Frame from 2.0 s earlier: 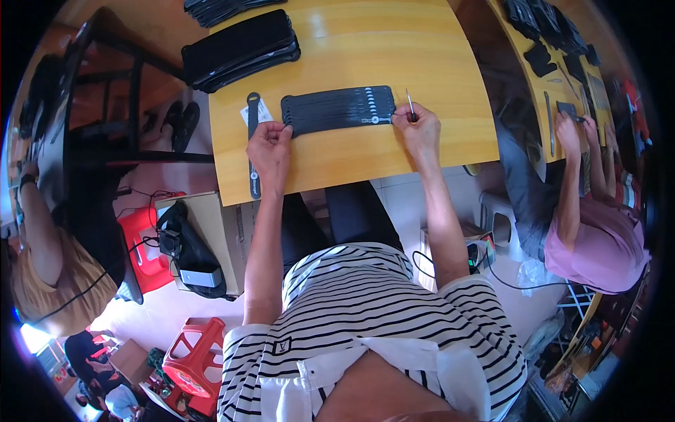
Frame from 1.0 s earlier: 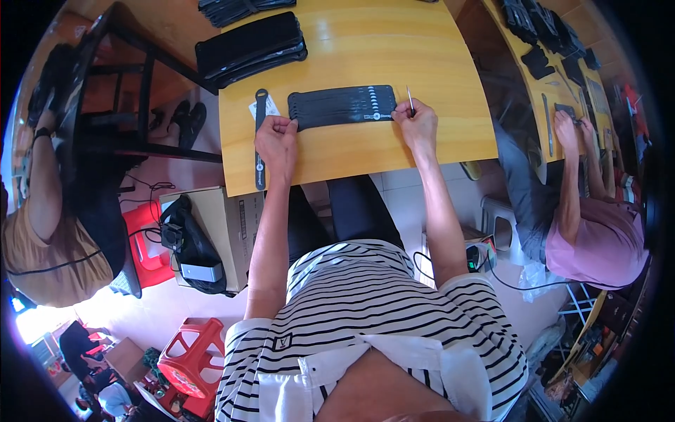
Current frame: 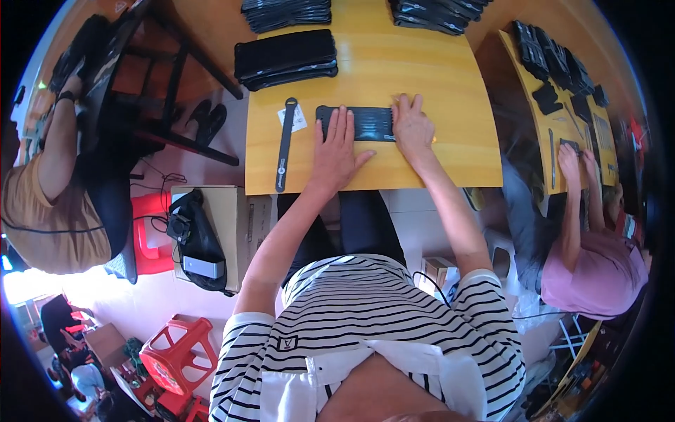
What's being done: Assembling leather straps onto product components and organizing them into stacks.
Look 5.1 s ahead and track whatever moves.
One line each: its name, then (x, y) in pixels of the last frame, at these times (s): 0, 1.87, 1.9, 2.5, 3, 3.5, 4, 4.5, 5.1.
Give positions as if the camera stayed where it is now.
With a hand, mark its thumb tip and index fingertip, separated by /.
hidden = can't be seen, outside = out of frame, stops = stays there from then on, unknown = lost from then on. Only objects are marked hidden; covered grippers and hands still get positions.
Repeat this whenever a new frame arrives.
single black strap with logo: (285, 145) (350, 163) (352, 161) (366, 140) (365, 141) (364, 141) (364, 142) (363, 142) hidden
orange-handled awl: (413, 121) (418, 172) (423, 170) (431, 139) (429, 138) (429, 139) (428, 139) (426, 138) (440, 133)
left hand: (370, 149)/(347, 112) (310, 156)/(313, 150) (313, 153)/(314, 148) (322, 134)/(320, 135) (320, 133)/(317, 135) (321, 133)/(317, 135) (320, 133)/(316, 136) (318, 134)/(313, 135) (301, 124)/(294, 118)
right hand: (394, 106)/(403, 101) (399, 173)/(400, 175) (401, 170)/(403, 171) (414, 140)/(418, 145) (413, 140)/(417, 144) (413, 141)/(417, 145) (412, 141)/(416, 145) (411, 141)/(417, 146) (422, 128)/(426, 134)

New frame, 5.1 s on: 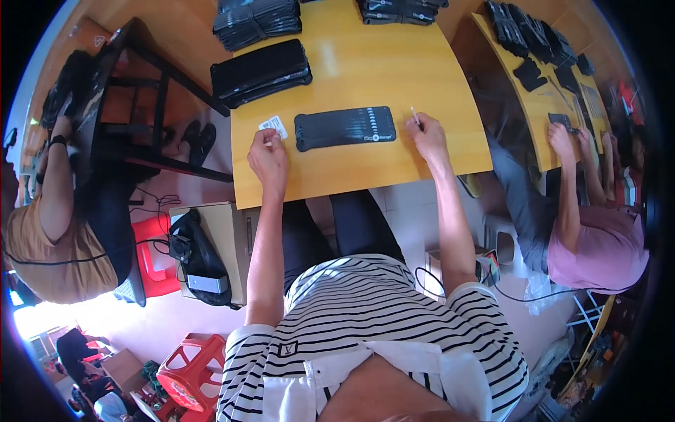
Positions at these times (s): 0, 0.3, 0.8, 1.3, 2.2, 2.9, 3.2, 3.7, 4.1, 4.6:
panel of overlapping black straps: (345, 127) (345, 127) (345, 127) (345, 127) (343, 130) (337, 136) (244, 176) (256, 188) stops
orange-handled awl: (419, 124) (387, 100) (385, 102) (417, 96) (411, 102) (413, 100) (414, 98) (419, 103) stops
left hand: (281, 135)/(274, 130) (350, 123)/(329, 98) (352, 128)/(341, 102) (293, 125)/(279, 117) (298, 112)/(288, 126) (262, 147)/(264, 160) (197, 203)/(215, 212) (243, 208)/(252, 210) (250, 211)/(249, 207) (245, 208)/(242, 208)
right hand: (402, 121)/(407, 126) (366, 92)/(375, 89) (357, 98)/(365, 89) (412, 96)/(406, 80) (404, 99)/(407, 88) (406, 96)/(408, 88) (411, 94)/(414, 84) (283, 169)/(277, 137) (265, 187)/(260, 153) (266, 184)/(263, 150)

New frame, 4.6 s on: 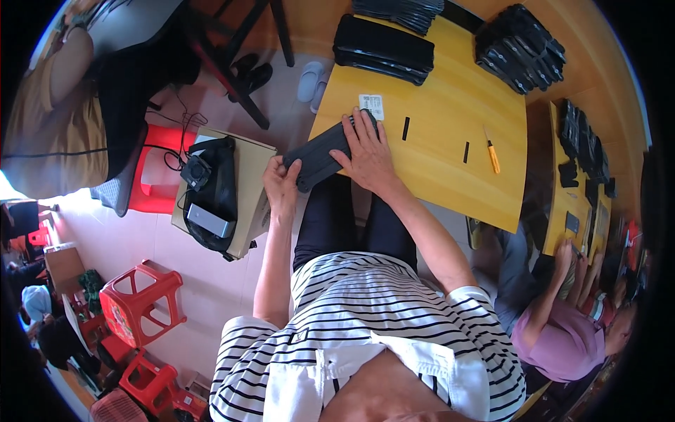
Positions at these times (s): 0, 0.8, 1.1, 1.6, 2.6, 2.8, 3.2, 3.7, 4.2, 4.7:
panel of overlapping black straps: (327, 152) (352, 153) (353, 153) (351, 168) (379, 138) (378, 139) (385, 113) (390, 42) (384, 49) (387, 44)
left hand: (298, 161)/(294, 159) (325, 176)/(322, 177) (336, 178)/(336, 173) (297, 177)/(311, 178) (325, 135)/(329, 130) (328, 141)/(328, 131) (331, 106)/(331, 100) (347, 23)/(341, 22) (344, 35)/(332, 29) (342, 27)/(326, 24)
right hand: (335, 149)/(348, 116) (326, 140)/(345, 109) (334, 138)/(346, 110) (399, 160)/(402, 120) (433, 137)/(425, 135) (433, 137)/(424, 136) (441, 116)/(432, 118) (434, 52)/(434, 51) (422, 61)/(432, 58) (466, 82)/(467, 81)

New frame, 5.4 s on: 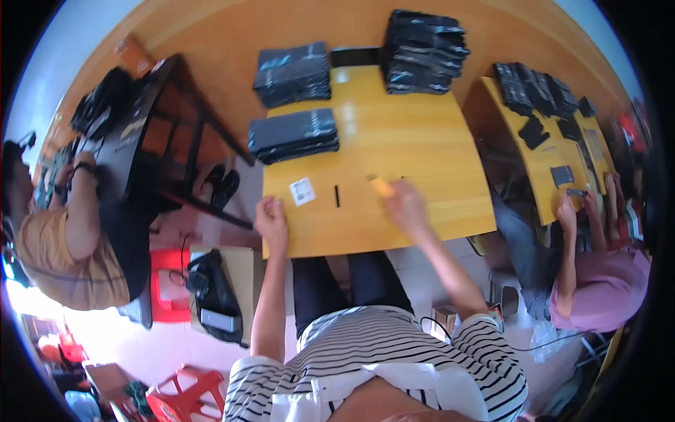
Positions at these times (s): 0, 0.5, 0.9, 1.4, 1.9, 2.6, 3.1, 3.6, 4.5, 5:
orange-handled awl: (384, 189) (312, 217) stops
left hand: (277, 204)/(272, 200) (303, 215)/(289, 195) (296, 218)/(285, 203) (292, 221)/(284, 211) (290, 219)/(285, 211) (290, 216)/(286, 212) (294, 203)/(293, 200) (405, 89)/(400, 66) (398, 79)/(385, 58) (396, 81)/(388, 61)
right hand: (388, 198)/(386, 188) (341, 215)/(338, 196) (447, 69)/(446, 47) (444, 28)/(437, 16) (429, 41)/(435, 31) (437, 76)/(436, 42) (429, 78)/(432, 38) (430, 71)/(431, 36) (428, 72)/(428, 40) (435, 56)/(431, 34)

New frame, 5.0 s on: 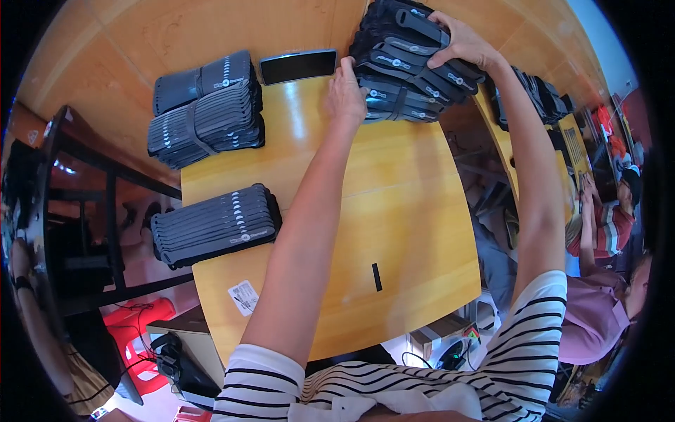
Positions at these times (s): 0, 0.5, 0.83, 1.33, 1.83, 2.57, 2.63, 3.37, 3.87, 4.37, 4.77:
tall stack of black strap bundles: (413, 69) (419, 66) (409, 68) (407, 65) (408, 63) (422, 68) (425, 71) (407, 65) (413, 80) (415, 87) (424, 145)
left hand: (363, 92)/(352, 63) (375, 101)/(369, 78) (396, 101)/(398, 76) (397, 98)/(395, 76) (388, 104)/(389, 83) (398, 100)/(400, 73) (398, 98)/(400, 74) (402, 112)/(403, 77) (367, 72)/(383, 58) (373, 177)/(363, 165) (434, 176)/(428, 125)
right hand: (431, 62)/(425, 26) (435, 62)/(429, 30) (432, 62)/(424, 29) (422, 67)/(426, 21) (424, 86)/(430, 49) (446, 59)/(442, 25) (445, 58)/(445, 25) (430, 105)/(435, 77) (416, 126)/(423, 95) (418, 143)/(427, 112) (401, 217)/(407, 191)

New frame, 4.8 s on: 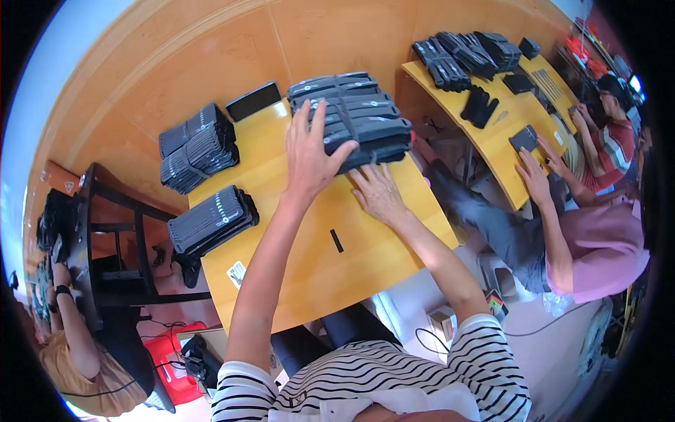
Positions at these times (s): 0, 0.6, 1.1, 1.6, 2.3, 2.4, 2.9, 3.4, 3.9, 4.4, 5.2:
tall stack of black strap bundles: (359, 129) (363, 144) (364, 161) (351, 158) stops
tied bundle of black straps: (335, 95) (335, 95) (335, 95) (350, 108) (352, 110) (351, 103) (354, 95) (308, 85) (309, 88) (333, 88) (283, 198)
left hand: (346, 144)/(323, 109) (364, 178)/(337, 127) (350, 148)/(331, 127) (348, 129)/(335, 114) (345, 121)/(349, 106) (342, 112)/(350, 99) (330, 95)/(345, 85) (305, 93)/(312, 74) (308, 94)/(313, 76) (320, 98)/(331, 75) (257, 241)/(259, 197)
right hand: (356, 192)/(351, 168) (399, 193)/(399, 180) (375, 172)/(379, 154) (357, 166)/(364, 150) (351, 155)/(354, 139) (350, 154)/(353, 136) (343, 158)/(347, 137) (346, 157)/(349, 137) (338, 129)/(337, 112) (302, 131)/(315, 112) (306, 132)/(314, 106)

